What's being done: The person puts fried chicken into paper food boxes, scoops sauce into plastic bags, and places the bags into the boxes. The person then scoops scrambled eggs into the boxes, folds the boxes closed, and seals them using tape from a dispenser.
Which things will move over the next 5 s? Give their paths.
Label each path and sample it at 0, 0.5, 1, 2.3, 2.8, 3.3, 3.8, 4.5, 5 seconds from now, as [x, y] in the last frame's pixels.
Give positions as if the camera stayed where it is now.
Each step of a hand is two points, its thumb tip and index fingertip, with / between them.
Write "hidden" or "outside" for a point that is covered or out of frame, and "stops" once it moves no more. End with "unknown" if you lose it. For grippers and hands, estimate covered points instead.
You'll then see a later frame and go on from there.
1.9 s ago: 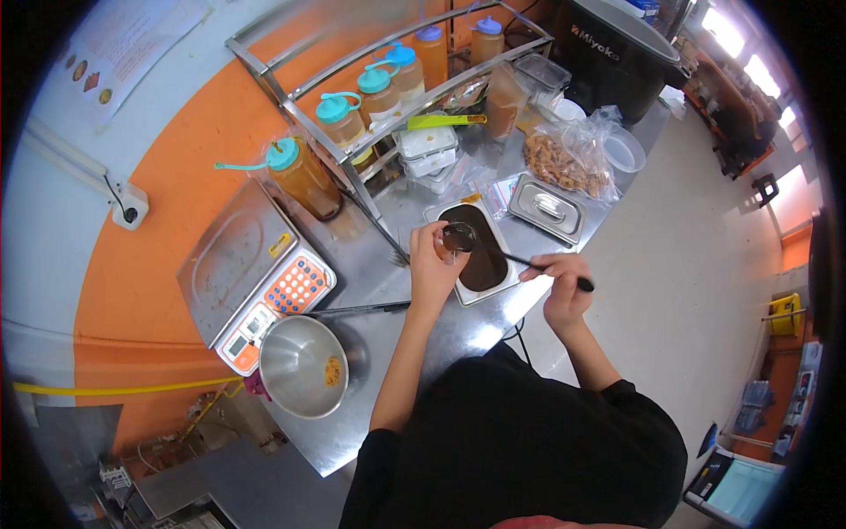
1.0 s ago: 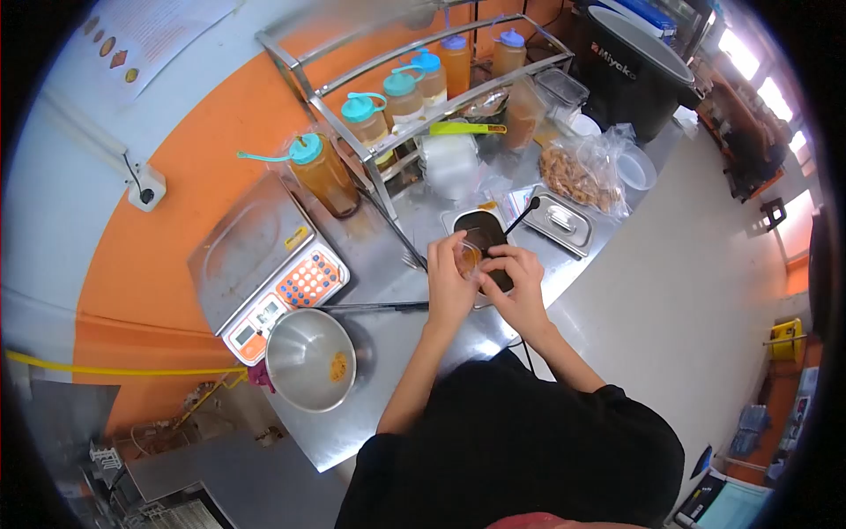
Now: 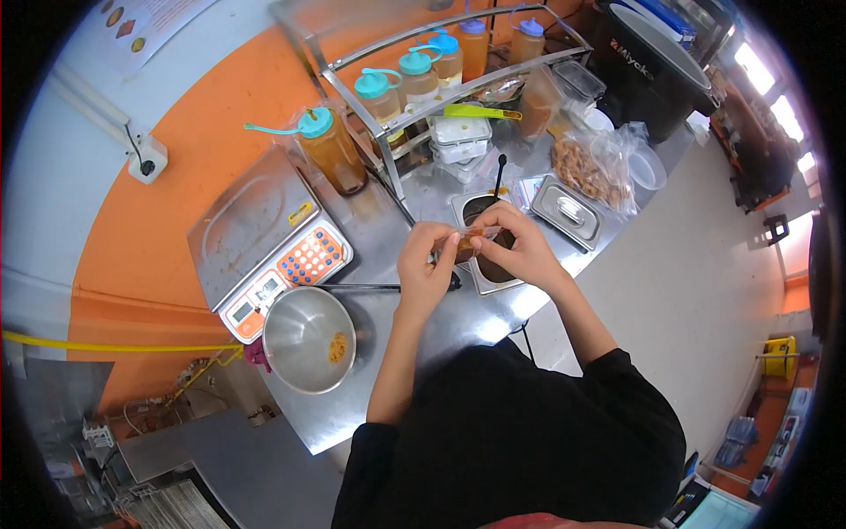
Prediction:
small plastic bag of brown sauce: [463, 246] [463, 254] [456, 248] [565, 243] [596, 153] [636, 154] [627, 181] [594, 227] [511, 244]
white tissue: hidden hidden hidden hidden [631, 94] [650, 148] [675, 138] [596, 183] [577, 212]
left hand: [454, 237]/[452, 234] [458, 239]/[455, 238] [441, 239]/[443, 238] [557, 228]/[554, 228] [593, 142]/[590, 144] [641, 160]/[643, 150] [628, 175]/[625, 172] [591, 210]/[586, 214] [492, 230]/[485, 233]
right hand: [477, 244]/[481, 234] [470, 246]/[471, 234] [475, 238]/[478, 232] [623, 168]/[625, 148] [622, 113]/[625, 114] [646, 168]/[646, 170] [676, 166]/[673, 165] [608, 214]/[614, 208] [583, 230]/[589, 217]

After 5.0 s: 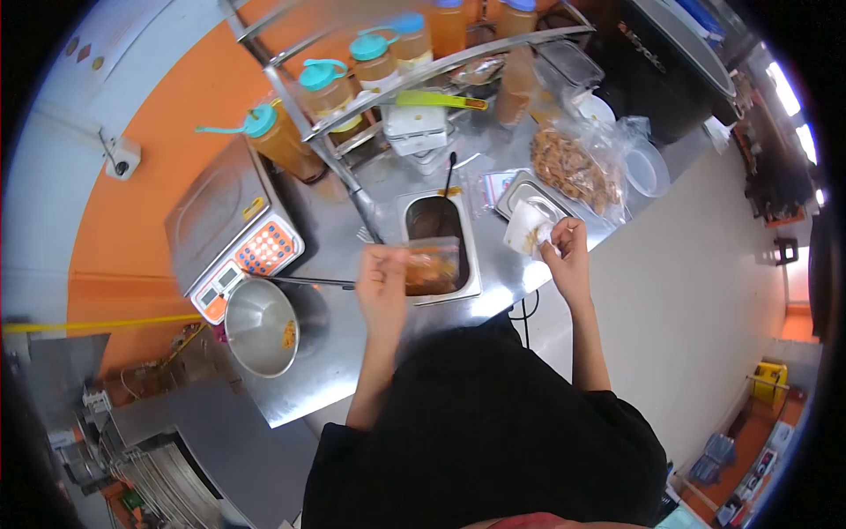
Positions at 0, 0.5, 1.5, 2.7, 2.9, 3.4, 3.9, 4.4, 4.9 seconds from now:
small plastic bag of brown sauce: [430, 267] [329, 242] [310, 257] stops
small plastic bag of brown sauce: hidden hidden [480, 138] [428, 242] [422, 254] [396, 295] [400, 284] [407, 299] [408, 319]
white tissue: [527, 229] [485, 254] stops
left hand: [402, 254]/[398, 255] [316, 238]/[310, 236] [392, 397]/[398, 396] [301, 222]/[295, 219] [280, 252]/[272, 250] [389, 314]/[379, 300] [399, 312]/[402, 307] [405, 319]/[406, 314] [413, 327]/[410, 328]
right hand: [541, 246]/[550, 231] [513, 208]/[512, 198] [496, 143]/[494, 138] [447, 272]/[449, 268] [434, 285]/[439, 280] [411, 306]/[410, 298] [409, 312]/[411, 306] [418, 323]/[422, 316] [418, 339]/[418, 324]

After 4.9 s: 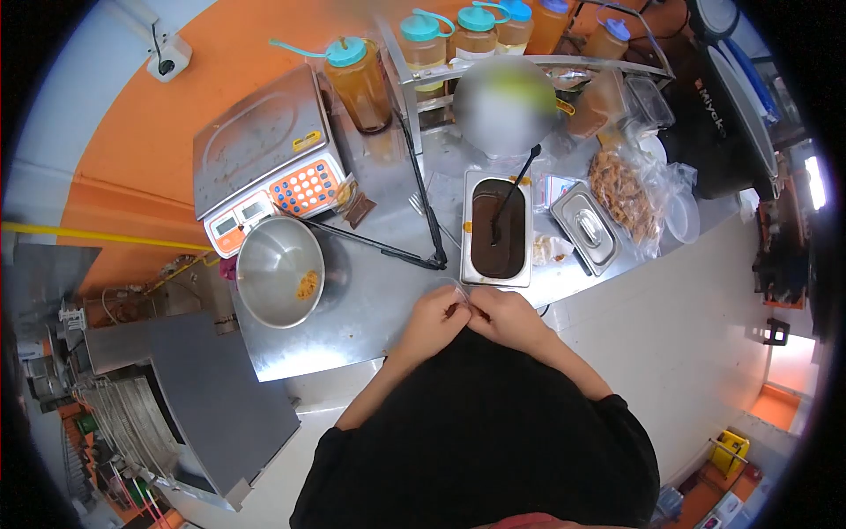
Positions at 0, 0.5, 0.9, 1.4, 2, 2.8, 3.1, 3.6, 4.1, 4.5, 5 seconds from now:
black ladle: [513, 189] [513, 189] [513, 189] [516, 220] [550, 239] [577, 266] [566, 311] [524, 246] [568, 242] [557, 276] [538, 214]
small plastic bag of brown sauce: [461, 295] [479, 271] [468, 302] [452, 298] [461, 257] [474, 237] [477, 235] [431, 241] [464, 237] [471, 235] [484, 237]
left hand: [465, 305]/[461, 305] [461, 294]/[463, 290] [481, 314]/[460, 297] [468, 301]/[443, 265] [477, 267]/[456, 220] [496, 247]/[461, 191] [500, 247]/[458, 187] [440, 227]/[380, 182] [479, 251]/[456, 188] [488, 248]/[458, 181] [495, 257]/[455, 185]
right hand: [468, 318]/[471, 302] [495, 289]/[505, 286] [507, 245]/[510, 240] [528, 198]/[517, 207] [602, 232]/[585, 230] [638, 300]/[613, 279] [599, 371]/[586, 335] [533, 242]/[518, 239] [623, 260]/[606, 251] [600, 323]/[582, 298] [538, 246]/[553, 221]

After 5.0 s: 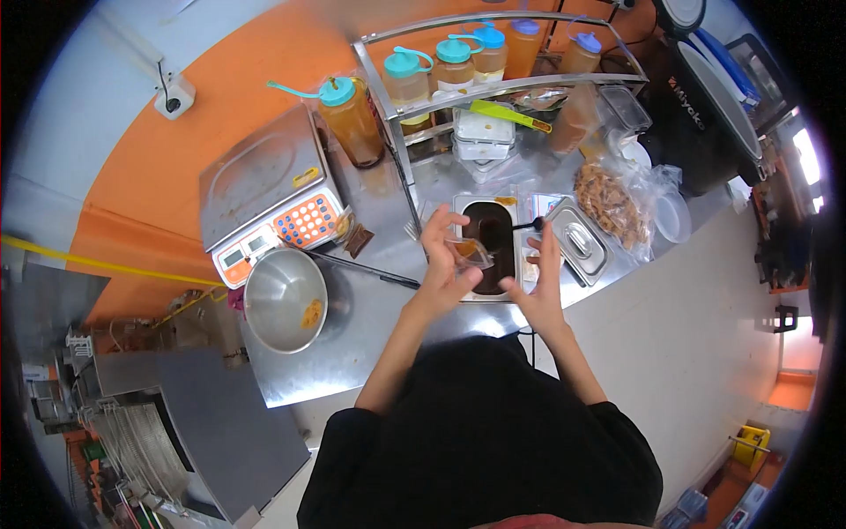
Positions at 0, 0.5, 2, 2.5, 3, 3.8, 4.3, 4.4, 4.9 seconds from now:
small plastic bag of brown sauce: [357, 238] [364, 234] [772, 300] [792, 249] [797, 233] [792, 199] [788, 169] [784, 157] [774, 152]
small plastic bag of brown sauce: [468, 253] [513, 220] [767, 309] [791, 255] [798, 236] [793, 201] [791, 179] [790, 169] [778, 145]
left hand: [481, 271]/[438, 207] [357, 228]/[326, 209] [768, 297]/[767, 299] [790, 250]/[789, 250] [796, 233]/[796, 233] [791, 199]/[791, 197] [786, 169]/[786, 165] [783, 159]/[782, 153] [771, 150]/[771, 148]
right hand: [520, 256]/[533, 233] [542, 219]/[541, 212] [769, 311]/[767, 310] [792, 262]/[792, 263] [797, 237]/[797, 238] [793, 203]/[794, 202] [792, 181]/[792, 178] [790, 171]/[790, 168] [778, 145]/[777, 142]

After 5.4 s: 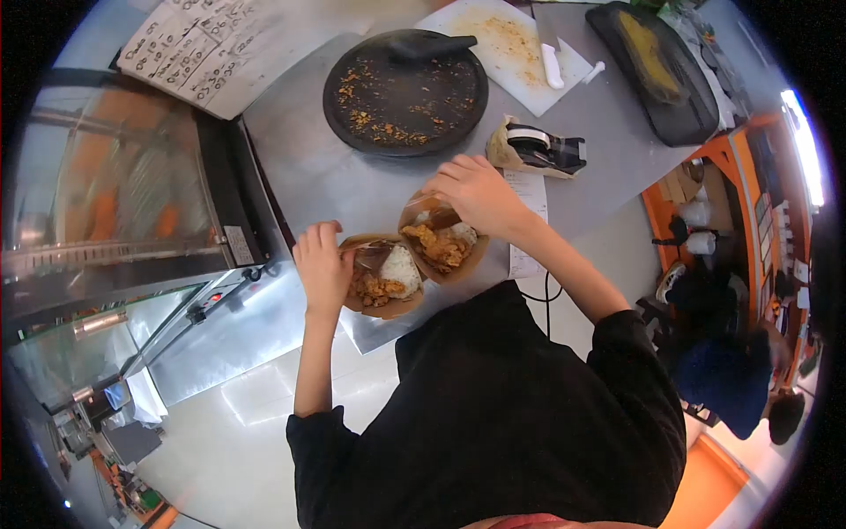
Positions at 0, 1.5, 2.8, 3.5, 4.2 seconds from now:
small plastic bag of brown sauce: [371, 258] [377, 261] [367, 266] [513, 243] [695, 163]
small plastic bag of brown sauce: [434, 216] [448, 207] [451, 206] [653, 161] [714, 138]
paper box of chicken and rice: [382, 275] [383, 276] [375, 276] [521, 249] [659, 187]
paper box of chicken and rice: [443, 238] [451, 229] [450, 229] [647, 177] [647, 129]
left hand: [347, 244]/[339, 230] [351, 261]/[349, 257] [392, 308]/[375, 276] [539, 289]/[516, 251] [649, 211]/[635, 157]
right hand: [442, 196]/[435, 190] [516, 154]/[505, 142] [484, 223]/[471, 216] [663, 193]/[650, 190] [701, 167]/[697, 160]

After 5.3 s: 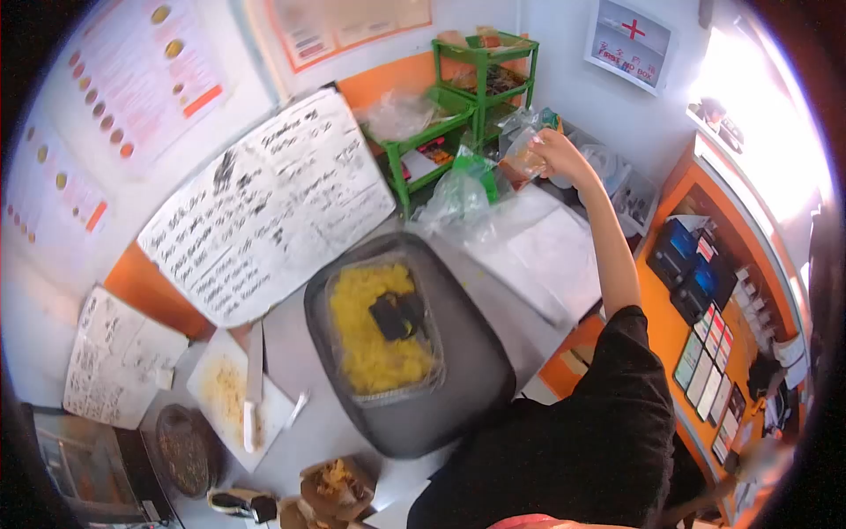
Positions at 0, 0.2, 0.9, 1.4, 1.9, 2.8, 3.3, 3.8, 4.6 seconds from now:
small plastic bag of brown sauce: [522, 159] [526, 123] hidden hidden hidden hidden hidden hidden hidden
small plastic bag of orange sauce: hidden hidden hidden [504, 79] [591, 210] [586, 329] [609, 337] [759, 322] [712, 297]
right hand: [529, 142]/[531, 144] [533, 111]/[528, 112] [471, 80]/[479, 76] [501, 79]/[503, 80] [594, 200]/[587, 197] [585, 339]/[585, 342] [624, 333]/[626, 339] [772, 341]/[778, 338] [726, 291]/[729, 293]

